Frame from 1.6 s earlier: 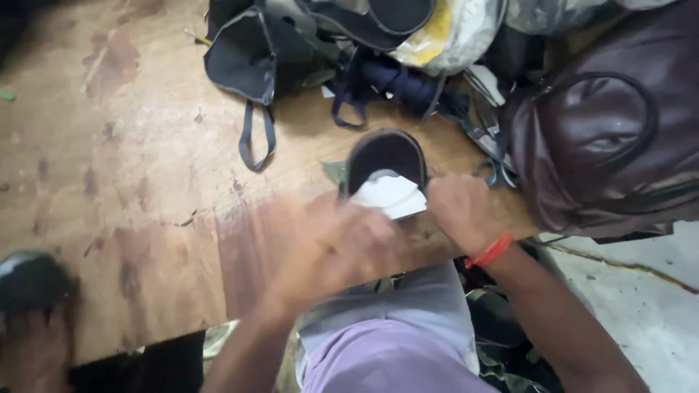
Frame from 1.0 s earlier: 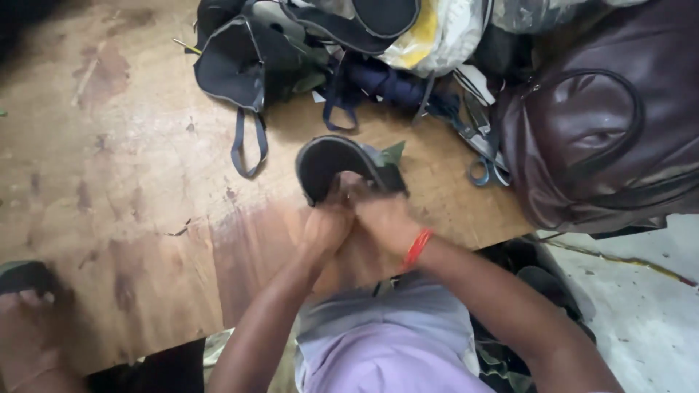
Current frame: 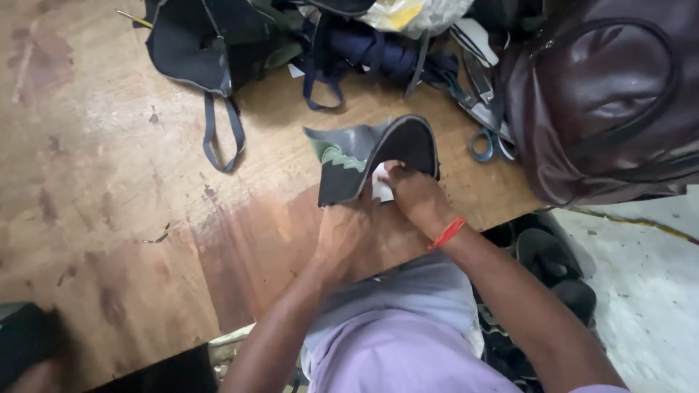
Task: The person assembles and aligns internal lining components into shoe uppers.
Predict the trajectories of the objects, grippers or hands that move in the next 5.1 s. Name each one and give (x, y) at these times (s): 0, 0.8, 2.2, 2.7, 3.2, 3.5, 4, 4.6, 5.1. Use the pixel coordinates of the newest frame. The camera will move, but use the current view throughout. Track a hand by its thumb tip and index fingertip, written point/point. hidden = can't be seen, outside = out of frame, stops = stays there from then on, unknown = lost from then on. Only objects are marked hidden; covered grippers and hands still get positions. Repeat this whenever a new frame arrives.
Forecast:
black and green shoe upper: (377, 162) (385, 134) (393, 168) (408, 173) (374, 155) (369, 170) (379, 157) (374, 171) (376, 172)
left hand: (376, 203)/(364, 175) (387, 202)/(377, 171) (396, 217)/(391, 180) (376, 183)/(376, 186) (352, 189)/(362, 172) (357, 212)/(361, 191) (376, 188)/(370, 158) (359, 203)/(371, 178) (361, 201)/(373, 179)
right hand: (382, 179)/(392, 173) (371, 156)/(378, 152) (389, 182)/(379, 156) (389, 205)/(383, 179) (389, 201)/(391, 193) (390, 197)/(377, 179) (396, 196)/(390, 179) (395, 203)/(388, 190) (390, 200)/(386, 190)

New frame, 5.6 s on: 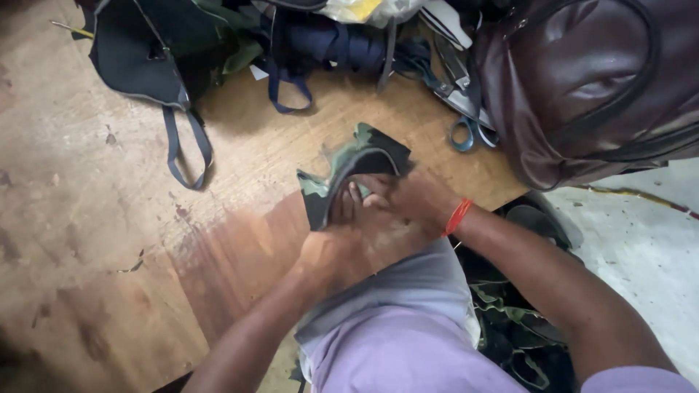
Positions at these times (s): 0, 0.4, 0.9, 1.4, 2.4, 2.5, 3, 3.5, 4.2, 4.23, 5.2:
black and green shoe upper: (352, 172) (351, 165) (354, 159) (362, 155) (322, 180) (325, 180) (349, 161) (419, 149) (339, 160) (337, 160) (318, 173)
left hand: (346, 228)/(351, 196) (342, 229)/(351, 197) (341, 220)/(350, 190) (380, 241)/(380, 234) (333, 208)/(333, 188) (333, 207)/(333, 188) (370, 176)/(364, 165) (421, 239)/(432, 233) (345, 171)/(339, 167) (345, 171)/(338, 165) (332, 188)/(334, 167)
right hand: (375, 204)/(356, 176) (379, 187)/(372, 174) (372, 188)/(365, 176) (340, 186)/(330, 176) (352, 181)/(341, 168) (352, 180)/(340, 167) (379, 171)/(379, 162) (394, 168)/(413, 173) (363, 181)/(366, 177) (364, 181)/(365, 176) (355, 199)/(353, 192)

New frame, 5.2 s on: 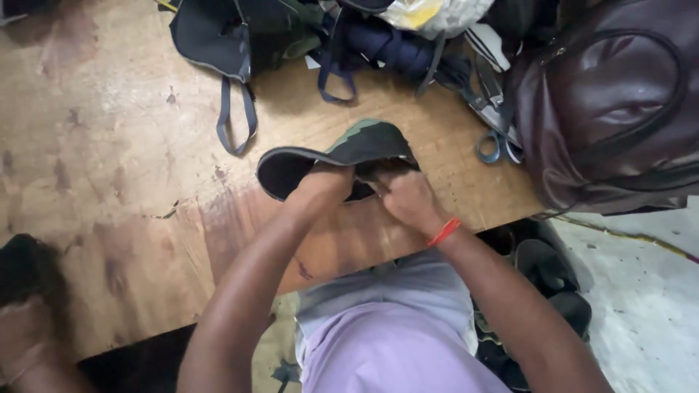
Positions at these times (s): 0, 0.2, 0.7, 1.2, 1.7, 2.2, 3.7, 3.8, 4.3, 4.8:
black and green shoe upper: (344, 157) (346, 155) (359, 171) (364, 162) (360, 166) (354, 158) (365, 162) (376, 165) (367, 167) (342, 152)
left hand: (355, 173)/(360, 154) (356, 176)/(358, 159) (360, 192)/(362, 173) (336, 187)/(339, 173) (371, 165)/(375, 146) (363, 157)/(366, 146) (368, 196)/(363, 185) (378, 200)/(372, 188) (392, 213)/(381, 196) (385, 173)/(364, 141)
right hand: (376, 186)/(376, 180) (378, 180)/(376, 163) (386, 182)/(377, 166) (395, 167)/(393, 153) (393, 182)/(386, 168) (389, 182)/(386, 172) (390, 183)/(384, 168) (385, 179)/(380, 163) (385, 187)/(372, 168) (392, 152)/(378, 136)

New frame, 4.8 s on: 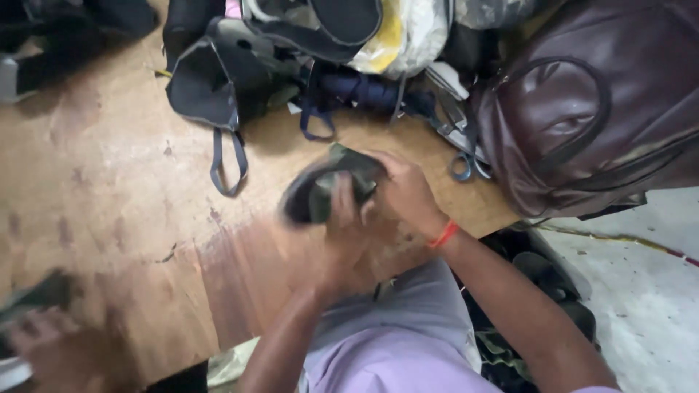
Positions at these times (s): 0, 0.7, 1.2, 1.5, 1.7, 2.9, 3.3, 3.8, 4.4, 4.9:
black and green shoe upper: (333, 186) (382, 180) (375, 183) (383, 192) (379, 189) (380, 181) (378, 178) (379, 186) stops
left hand: (374, 204)/(354, 176) (362, 199)/(357, 183) (362, 216)/(360, 186) (371, 221)/(368, 196) (346, 202)/(349, 188) (343, 213)/(349, 199) (354, 205)/(352, 195) (353, 220)/(357, 209) (349, 239)/(358, 216) (379, 243)/(368, 206)
right hand: (378, 184)/(365, 171) (381, 214)/(380, 207) (379, 216)/(377, 209) (372, 201)/(367, 184) (374, 195)/(365, 179) (376, 183)/(365, 164) (373, 187)/(363, 165) (375, 190)/(373, 177) (380, 208)/(368, 194) (386, 232)/(371, 227)

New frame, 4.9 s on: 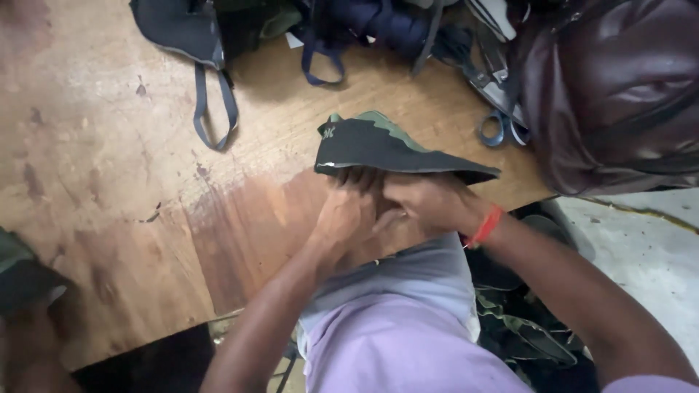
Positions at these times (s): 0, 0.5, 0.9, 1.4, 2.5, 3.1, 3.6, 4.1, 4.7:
black and green shoe upper: (391, 152) (386, 162) (379, 146) (414, 145) hidden hidden hidden hidden hidden
black and green shoe upper: outside outside outside outside outside outside hidden (373, 220) (403, 239)
left hand: (392, 214)/(379, 173) (392, 237)/(376, 214) (403, 236)/(377, 236) (356, 170)/(352, 121) outside outside outside (427, 281)/(425, 245) (355, 162)/(348, 127)
right hand: (399, 202)/(382, 196) (378, 185)/(358, 169) (368, 194)/(347, 173) (361, 232)/(348, 211) (368, 212)/(363, 193) (369, 215)/(369, 195) (371, 213)/(371, 190) (414, 218)/(415, 174) (445, 209)/(430, 175)

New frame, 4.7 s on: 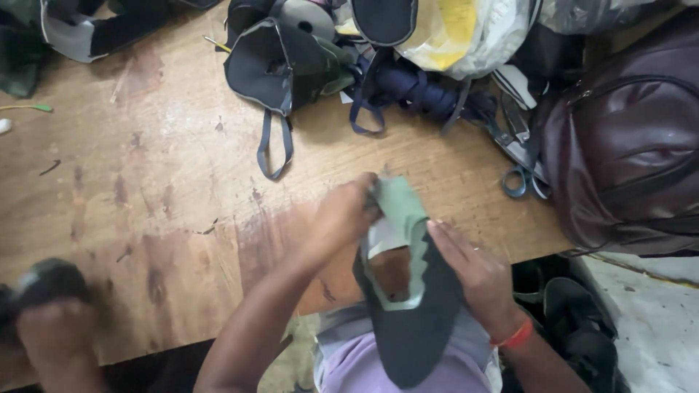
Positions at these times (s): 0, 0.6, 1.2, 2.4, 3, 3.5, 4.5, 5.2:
black and green shoe upper: (404, 273) (390, 280) (373, 183) (398, 183) (392, 184) (390, 183) (389, 186) (404, 191)
left hand: (370, 205)/(366, 174) (383, 190)/(401, 172) (395, 226)/(394, 209) (379, 217)/(382, 207) (372, 220)/(379, 212) (390, 219)/(391, 185) (403, 220)/(395, 212) (410, 214)/(403, 190)
right hand: (448, 253)/(435, 220) (434, 240)/(410, 209) (427, 218)/(425, 211) (407, 190)/(402, 183) (400, 204)/(414, 192) (402, 205)/(403, 206) (389, 194)/(389, 190) (398, 201)/(398, 177)

